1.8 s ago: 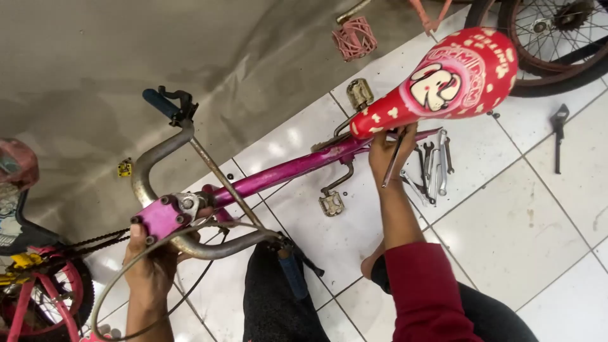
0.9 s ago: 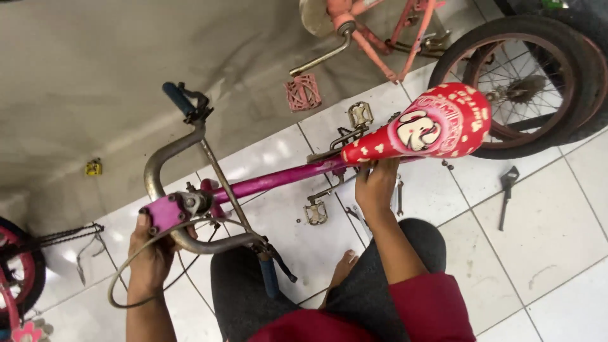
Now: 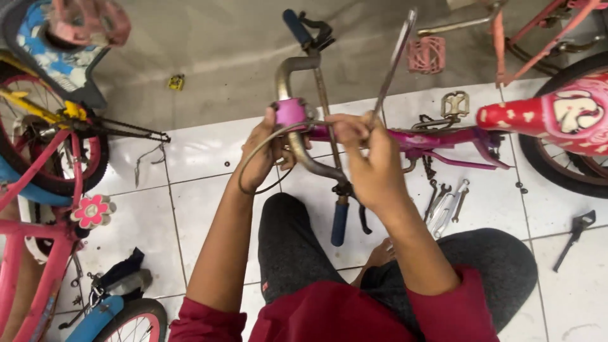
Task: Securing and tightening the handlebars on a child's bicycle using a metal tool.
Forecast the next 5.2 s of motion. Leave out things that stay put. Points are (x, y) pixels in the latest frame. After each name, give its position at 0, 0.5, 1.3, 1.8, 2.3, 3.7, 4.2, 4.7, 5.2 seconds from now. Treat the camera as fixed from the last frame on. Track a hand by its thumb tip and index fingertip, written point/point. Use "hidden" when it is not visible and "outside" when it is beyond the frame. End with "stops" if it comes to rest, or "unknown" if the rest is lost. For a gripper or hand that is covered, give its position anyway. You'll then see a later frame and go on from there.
magenta child's bicycle with red saddle: (404, 141) (379, 146) (366, 150) (367, 140) (365, 138) (393, 151) (390, 151) (396, 151) (379, 145)
long metal hex key: (394, 65) (234, 200) (291, 169) (350, 63) (290, 42) (324, 178) (315, 171) (309, 110) (259, 65)
steel clamp bolt: (281, 129) (297, 128) (285, 124) (283, 123) (272, 119) (277, 123) (270, 126) (280, 126) (277, 126)
left hand: (264, 102)/(298, 124) (291, 107)/(305, 110) (286, 137)/(277, 96) (281, 130)/(274, 94) (278, 131)/(270, 95) (278, 133)/(274, 100) (282, 133)/(275, 100) (283, 135)/(276, 100) (286, 134)/(271, 98)
right hand: (340, 125)/(349, 137) (260, 150)/(284, 180) (303, 158)/(299, 169) (316, 114)/(301, 138) (284, 90)/(281, 126) (292, 125)/(284, 131) (313, 150)/(297, 115) (321, 100)/(322, 84) (255, 71)/(262, 15)

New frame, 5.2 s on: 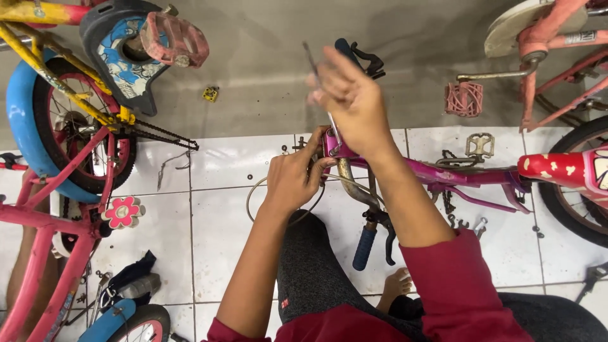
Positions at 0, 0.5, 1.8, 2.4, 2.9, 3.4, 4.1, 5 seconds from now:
long metal hex key: (321, 95) (277, 157) (346, 113) (285, 178) (380, 237) (358, 86) (338, 95) (376, 225)
left hand: (334, 159)/(321, 125) (322, 159)/(320, 145) (332, 158)/(323, 124) (326, 164)/(318, 146) (329, 157)/(324, 125) stops
right hand: (317, 100)/(330, 52) (282, 157)/(270, 147) (344, 103)/(339, 76) (277, 171)/(287, 168) (348, 190)/(338, 157) (349, 136)/(327, 138) (330, 147)/(344, 125) (342, 168)/(325, 150)

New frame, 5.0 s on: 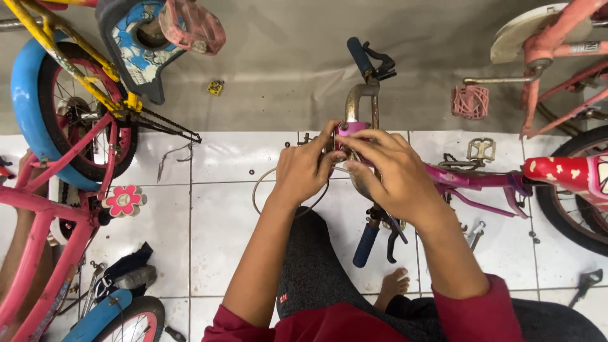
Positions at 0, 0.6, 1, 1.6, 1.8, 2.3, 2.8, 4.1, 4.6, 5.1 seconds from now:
magenta child's bicycle with red saddle: (437, 176) (438, 175) (424, 166) (419, 169) (418, 169) (418, 171) (422, 164) (424, 153) (424, 154) (437, 151)
long metal hex key: (391, 219) (399, 169) (405, 138) (299, 105) (296, 113) (350, 183) (381, 200) (377, 215) (383, 225) (388, 196)
steel clamp bolt: hidden (345, 146) hidden hidden hidden hidden (349, 147) (353, 161) (355, 162) hidden
left hand: (340, 150)/(336, 119) (341, 152)/(337, 121) (344, 152)/(339, 119) (341, 154)/(335, 126) (342, 154)/(335, 125) (341, 155)/(338, 123) (347, 154)/(345, 116) (346, 155)/(348, 123) stops
right hand: (359, 160)/(341, 142) (363, 145)/(348, 133) (343, 144)/(355, 138) (343, 145)/(334, 125) (341, 147)/(342, 135) (351, 142)/(337, 136) (359, 144)/(348, 144) (352, 166)/(350, 150) (354, 166)/(351, 150) (355, 130)/(352, 123)

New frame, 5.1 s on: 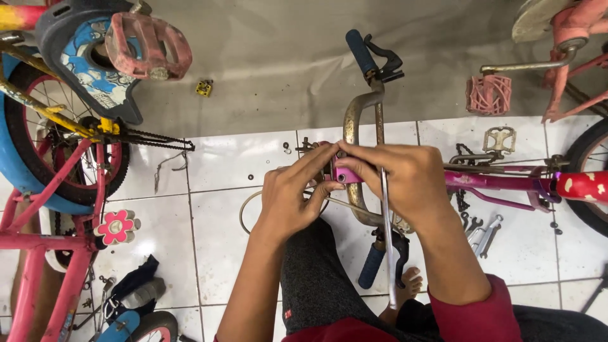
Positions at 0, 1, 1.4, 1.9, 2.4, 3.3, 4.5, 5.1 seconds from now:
magenta child's bicycle with red saddle: (448, 179) (435, 168) (439, 165) (437, 168) (450, 167) (443, 161) (444, 159) (421, 166)
long metal hex key: (389, 237) (376, 235) (359, 225) (360, 223) (397, 225) (444, 255) (378, 248) (352, 255)
steel clamp bolt: (341, 154) (338, 153) (338, 153) (337, 154) (365, 147) (399, 189) hidden hidden
left hand: (339, 183)/(337, 147) (340, 181)/(337, 148) (339, 182)/(336, 147) (339, 182)/(336, 149) (341, 182)/(338, 147) (341, 180)/(340, 148) (339, 190)/(333, 153) (238, 189)/(254, 181)
right hand: (347, 156)/(344, 147) (346, 161)/(344, 150) (337, 163)/(344, 151) (338, 164)/(345, 149) (372, 148)/(368, 137) (410, 173)/(390, 180) (348, 195)/(372, 161) (352, 187)/(365, 166)

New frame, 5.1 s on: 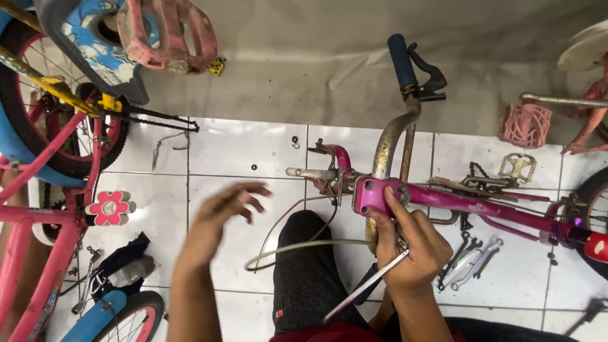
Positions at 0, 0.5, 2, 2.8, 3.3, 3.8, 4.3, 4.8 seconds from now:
magenta child's bicycle with red saddle: (456, 202) (456, 187) (388, 192) (477, 219) (493, 221) (495, 219) (489, 217) (489, 222)
long metal hex key: (366, 285) (373, 277) (362, 249) (389, 261) (397, 261) (402, 263) (406, 269) (433, 280)
small metal nut: (254, 167) hidden (303, 138) (352, 174) (361, 175) (361, 175) hidden hidden
left hand: (248, 193)/(266, 184) (268, 168)/(267, 159) (304, 155)/(299, 151) (358, 178)/(355, 174) (364, 177)/(362, 169) (369, 172)/(361, 168) (366, 211)/(361, 186) (381, 223)/(368, 170)
right hand: (374, 210)/(393, 190) (380, 209)/(397, 190) (359, 180)/(365, 175) (401, 170)/(384, 192) (413, 167)/(392, 191) (418, 168)/(396, 192) (413, 177)/(397, 195) (418, 177)/(393, 184)

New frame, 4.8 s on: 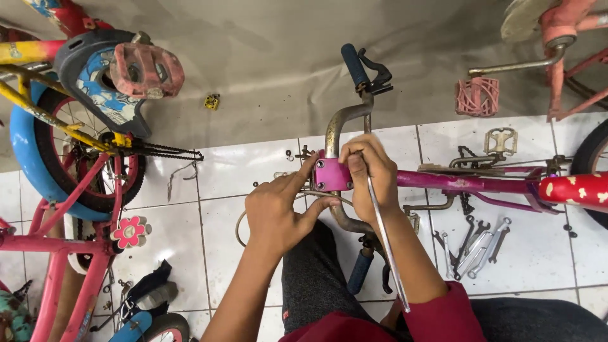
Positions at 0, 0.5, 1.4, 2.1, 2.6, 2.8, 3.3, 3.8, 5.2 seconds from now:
magenta child's bicycle with red saddle: (427, 181) (423, 183) (415, 183) (417, 184) (412, 185) (414, 187) (415, 188) (414, 190) (424, 188)
long metal hex key: (388, 242) (356, 234) (358, 236) (357, 235) (361, 237) (364, 249) hidden hidden (371, 267)
left hand: (338, 200)/(317, 155) (334, 203)/(313, 157) (323, 205)/(315, 161) (320, 197)/(317, 153) (321, 193)/(318, 153) (319, 191)/(316, 153) (320, 194)/(319, 166) (317, 192)/(316, 160) (324, 192)/(319, 156)
right hand: (355, 150)/(342, 164) (340, 150)/(327, 154) (335, 154)/(320, 130) (333, 151)/(319, 129) (335, 157)/(320, 136) (333, 169)/(320, 149) (310, 188)/(306, 161) (316, 191)/(307, 161) (362, 172)/(312, 157)

